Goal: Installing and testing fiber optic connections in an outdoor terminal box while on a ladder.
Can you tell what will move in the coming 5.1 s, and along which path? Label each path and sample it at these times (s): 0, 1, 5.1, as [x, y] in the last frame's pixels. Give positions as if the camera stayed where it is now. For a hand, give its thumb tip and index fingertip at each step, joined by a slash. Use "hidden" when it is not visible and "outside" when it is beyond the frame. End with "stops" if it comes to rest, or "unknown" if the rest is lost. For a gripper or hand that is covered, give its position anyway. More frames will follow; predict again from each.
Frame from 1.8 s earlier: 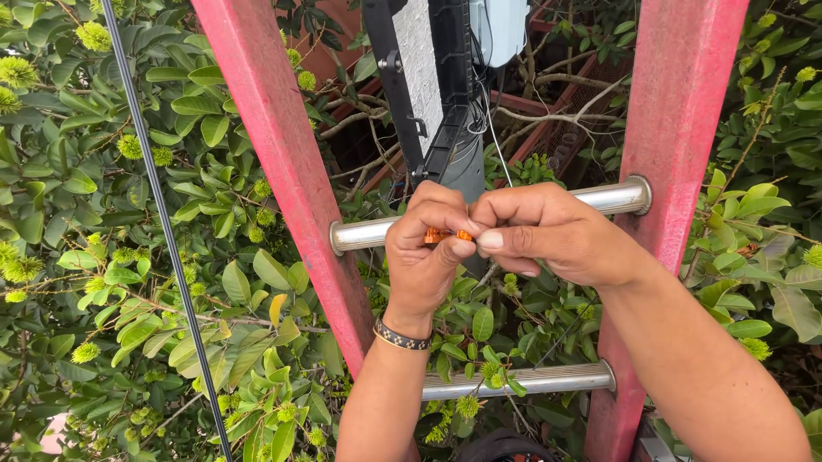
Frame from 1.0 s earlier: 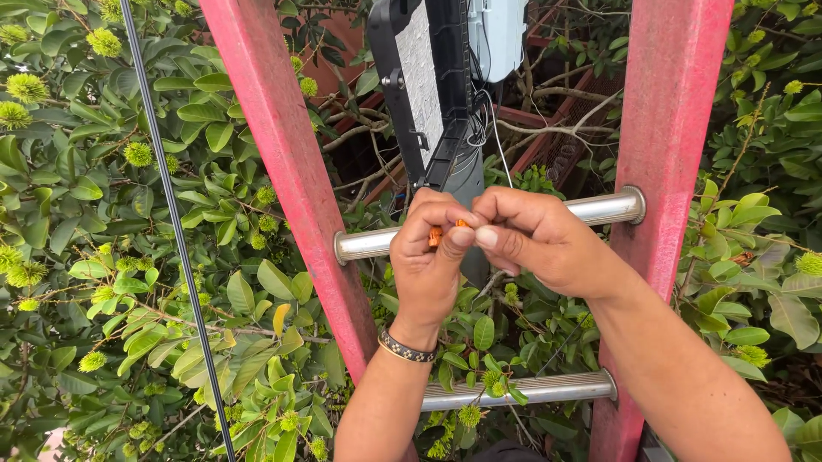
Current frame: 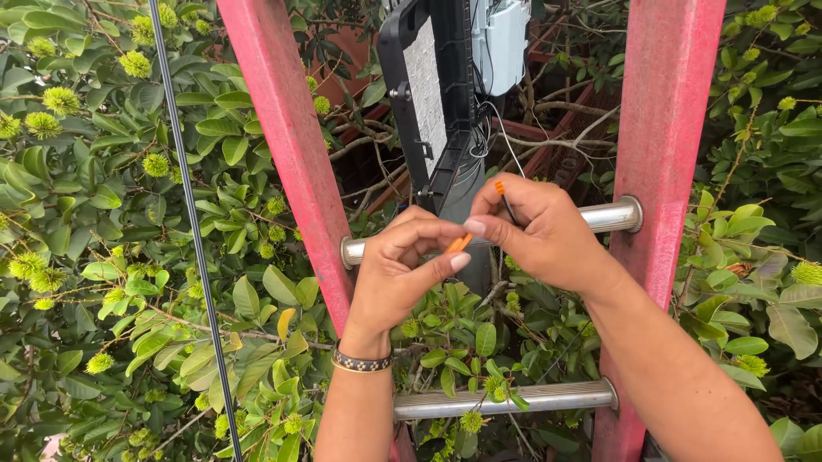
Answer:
orange fiber length guide: [459, 244] [419, 203] hidden
fiber cable with orange end clip: [500, 189] [423, 188] hidden
left hand: [463, 260]/[460, 231] [414, 206]/[407, 190] unknown
right hand: [473, 225]/[479, 222] [443, 209]/[438, 187] [526, 431]/[525, 442]

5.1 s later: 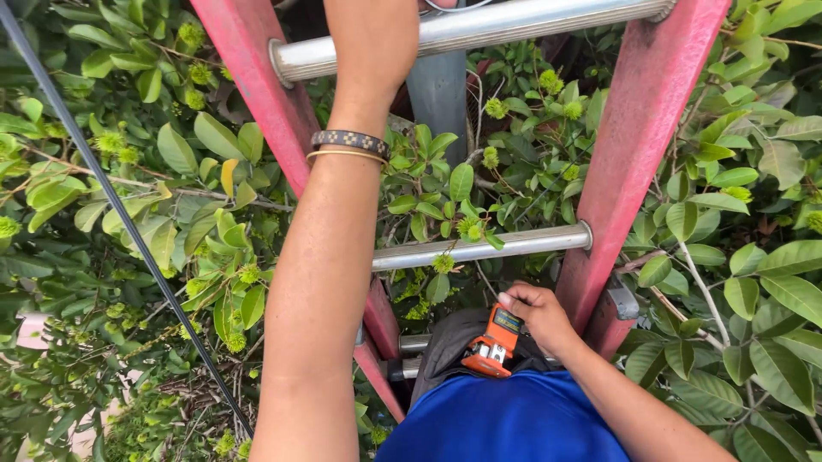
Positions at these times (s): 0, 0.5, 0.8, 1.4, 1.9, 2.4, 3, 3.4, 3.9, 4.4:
orange fiber cleaver: [493, 344] [490, 356] [473, 335] outside outside outside outside outside outside outside
right hand: [500, 294]/[499, 304] [472, 306]/[472, 314] [468, 280]/[474, 298] outside outside outside outside outside outside outside

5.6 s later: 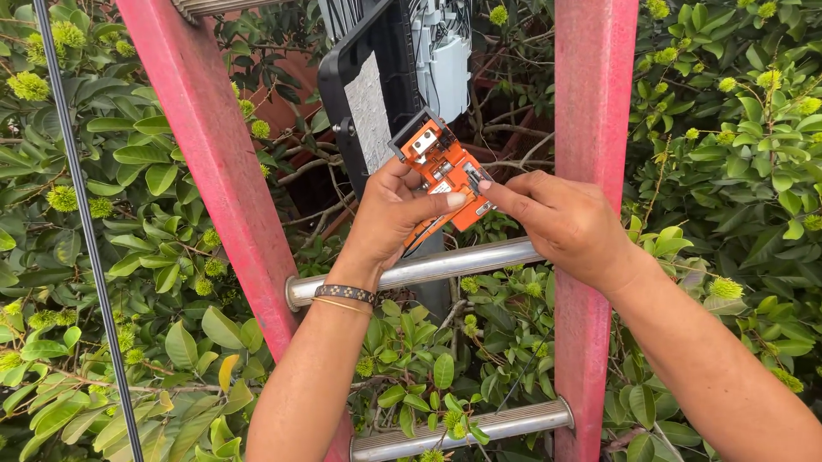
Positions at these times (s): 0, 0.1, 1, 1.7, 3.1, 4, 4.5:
orange fiber cleaver: [444, 169] [444, 170] [442, 169] [463, 196] [467, 200] [440, 177] [475, 199]
left hand: [457, 199]/[449, 154] [457, 199]/[449, 154] [451, 196]/[441, 161] [459, 216]/[459, 167] [459, 216]/[460, 170] [453, 204]/[451, 164] [472, 211]/[472, 163]
right hand: [524, 204]/[485, 185] [524, 204]/[485, 184] [517, 202]/[521, 177] [466, 153]/[466, 144] [466, 173]/[470, 159] [510, 206]/[492, 173] [474, 176]/[472, 162]

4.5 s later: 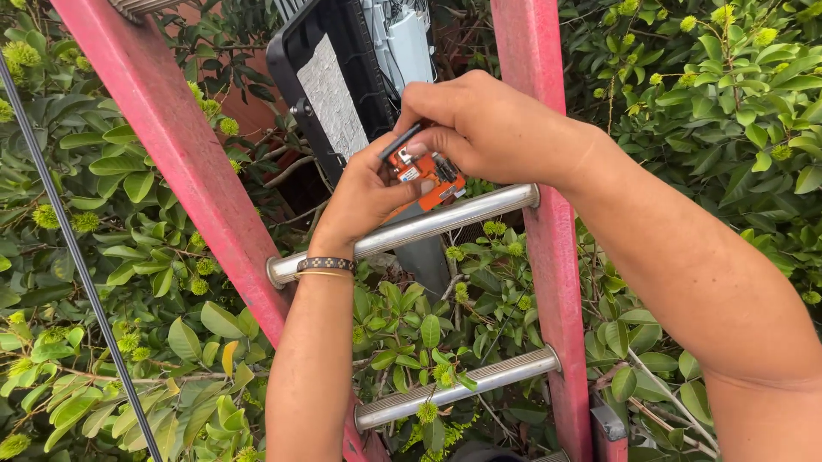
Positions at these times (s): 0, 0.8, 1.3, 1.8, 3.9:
orange fiber cleaver: [425, 171] outside outside [486, 457] hidden
right hand: [414, 147]/[410, 133] [615, 452]/[614, 453] outside/[568, 456] [494, 439]/[502, 434] [465, 441]/[464, 419]

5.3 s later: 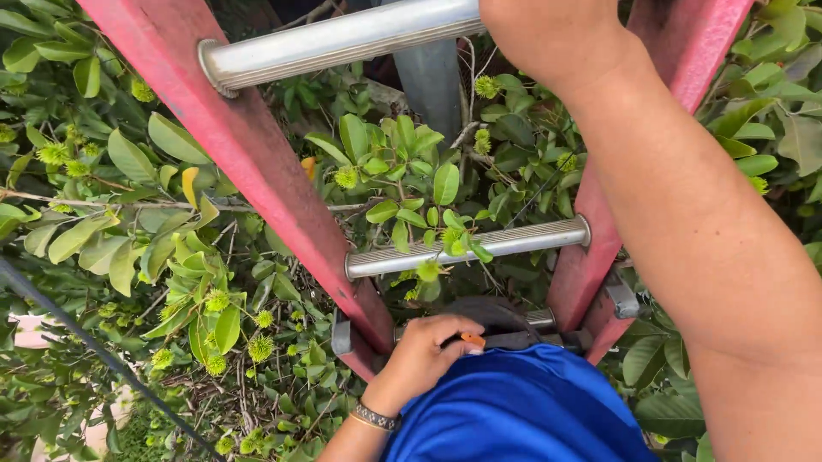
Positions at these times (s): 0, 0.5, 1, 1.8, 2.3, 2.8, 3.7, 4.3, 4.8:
left hand: [473, 346]/[476, 331] [464, 347]/[471, 341] [499, 349]/[495, 333] outside [284, 232]/[376, 220] unknown

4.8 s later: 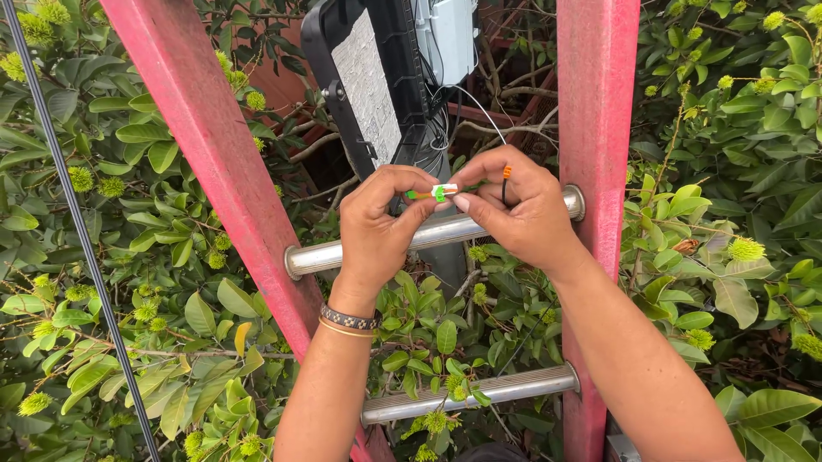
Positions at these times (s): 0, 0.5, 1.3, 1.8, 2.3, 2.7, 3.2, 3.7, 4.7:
fiber cable with orange end clip: [506, 173] [498, 140] [519, 149] [467, 131] [427, 167] [426, 166] [426, 172] stops
green and white fiber connector: [433, 193] [426, 165] [438, 150] [402, 148] [384, 146] [381, 146] [388, 149] [393, 153] [399, 153]
left hand: [439, 200]/[428, 187] [426, 173]/[421, 156] [435, 159]/[438, 154] [401, 146]/[401, 150] [373, 145]/[376, 146] [370, 146]/[374, 146] [378, 149]/[382, 148] [382, 150]/[387, 152] [387, 152]/[391, 154]
right hand: [462, 198]/[464, 176] [467, 167]/[450, 156] [462, 166]/[456, 163] [458, 153]/[452, 141] [436, 174]/[425, 160] [437, 176]/[430, 168] [435, 179]/[432, 179] stops

